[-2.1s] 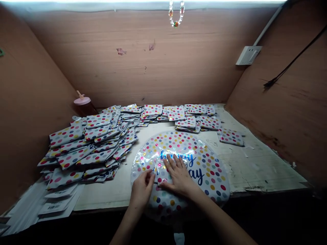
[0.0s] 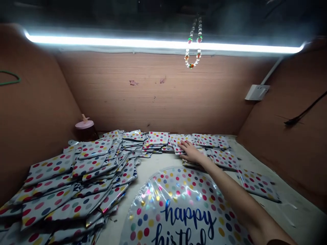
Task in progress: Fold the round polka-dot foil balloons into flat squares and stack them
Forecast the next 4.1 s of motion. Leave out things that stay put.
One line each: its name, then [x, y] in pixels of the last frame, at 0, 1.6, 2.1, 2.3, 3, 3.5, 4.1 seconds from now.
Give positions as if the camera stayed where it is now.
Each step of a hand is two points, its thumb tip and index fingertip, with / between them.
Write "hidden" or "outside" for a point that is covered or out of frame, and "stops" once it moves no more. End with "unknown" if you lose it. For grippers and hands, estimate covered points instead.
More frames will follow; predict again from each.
polka-dot foil balloon: [181, 144] [178, 141] [177, 139] [179, 139] [186, 141] stops
polka-dot foil balloon: [186, 214] [186, 214] [186, 214] [186, 214] outside outside outside
right hand: [182, 154]/[178, 144] [178, 145]/[175, 138] [176, 147]/[175, 135] [176, 147]/[177, 132] outside outside outside

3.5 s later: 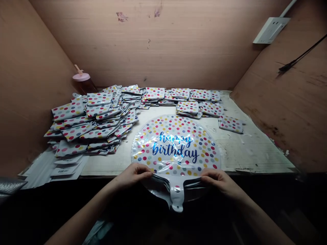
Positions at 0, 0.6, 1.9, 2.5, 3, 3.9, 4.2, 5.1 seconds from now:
polka-dot foil balloon: [176, 148] [176, 148] [175, 134] [176, 134] [175, 127] [179, 120] [186, 110] [172, 166]
left hand: [153, 176]/[154, 179] [170, 185]/[164, 170] [142, 136]/[142, 141] [152, 156]/[156, 141] [135, 134]/[140, 133] [178, 134]/[179, 122] [170, 104]/[170, 105] [157, 142]/[167, 140]
right hand: [202, 178]/[201, 182] [191, 166]/[192, 169] [203, 140]/[206, 146] [206, 150]/[203, 144] [212, 136]/[210, 137] [204, 119]/[205, 118] [185, 140]/[185, 132] [194, 163]/[188, 162]

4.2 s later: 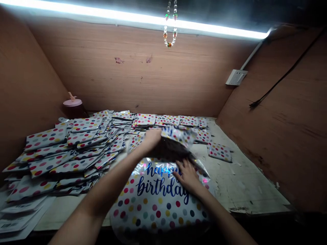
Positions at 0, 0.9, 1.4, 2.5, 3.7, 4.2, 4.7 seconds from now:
polka-dot foil balloon: [174, 142] [156, 215] [153, 213] [151, 174] [146, 186] [148, 182] [147, 185]
left hand: [159, 134]/[159, 134] [141, 180]/[152, 177] [144, 220]/[153, 216] [154, 202]/[149, 174] [133, 191]/[136, 177] [149, 195]/[150, 173] [146, 198]/[149, 175]
right hand: [174, 173]/[175, 162] [181, 212]/[175, 208] [172, 240]/[155, 210] [164, 201]/[157, 185] [155, 173]/[156, 176] [142, 191]/[145, 169] [147, 209]/[146, 174]

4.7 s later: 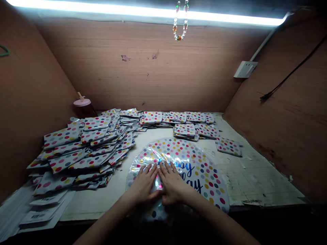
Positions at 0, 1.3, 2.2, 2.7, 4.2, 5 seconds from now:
polka-dot foil balloon: [158, 178] [169, 115] stops
polka-dot foil balloon: [192, 177] [174, 182] [170, 185] [169, 157] [168, 149] [168, 141]
left hand: [160, 191]/[160, 170] [149, 224]/[159, 217] [151, 199]/[152, 202] [137, 166]/[136, 161] [132, 151]/[133, 150] [172, 154]/[173, 142]
right hand: [161, 201]/[157, 168] [202, 235]/[194, 234] [195, 197]/[198, 202] [195, 164]/[198, 168] [201, 148]/[199, 150] [196, 138]/[199, 137]

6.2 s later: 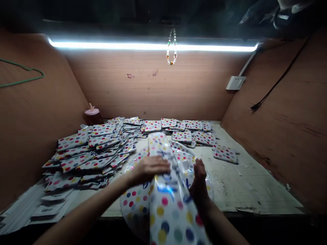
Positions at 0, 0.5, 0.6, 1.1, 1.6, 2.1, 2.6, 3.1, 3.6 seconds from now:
polka-dot foil balloon: [169, 187] [167, 194] [162, 176] [163, 178] [160, 176] [162, 209] [159, 186] [161, 187] [156, 187]
left hand: [161, 167]/[168, 166] [152, 199]/[156, 195] [150, 189]/[151, 182] [155, 183]/[160, 170] [166, 190]/[162, 171] [152, 220]/[161, 208] [153, 196]/[142, 177] [157, 193]/[161, 180] [156, 198]/[155, 178]
right hand: [180, 184]/[181, 170] [175, 193]/[171, 196] [174, 185]/[173, 189] [167, 179]/[162, 171] [170, 195]/[162, 183] [180, 242]/[169, 219] [168, 182]/[169, 187] [169, 181]/[171, 183] [155, 195]/[157, 173]

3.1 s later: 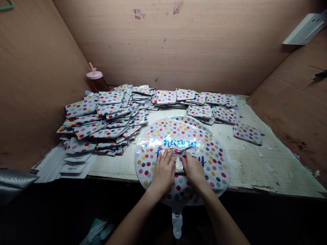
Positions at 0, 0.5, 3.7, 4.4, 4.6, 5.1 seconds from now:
polka-dot foil balloon: [176, 162] [171, 161] [166, 93] stops
polka-dot foil balloon: [183, 144] [183, 144] [187, 154] [188, 160] stops
left hand: [172, 167]/[176, 155] [170, 170]/[169, 153] [161, 185]/[176, 171] [158, 187]/[160, 188] [160, 184]/[159, 185] [173, 189]/[168, 187]
right hand: [183, 157]/[184, 158] [169, 168]/[171, 148] [207, 207]/[197, 201] [211, 188]/[215, 191] [209, 183]/[213, 187] [194, 193]/[192, 190]

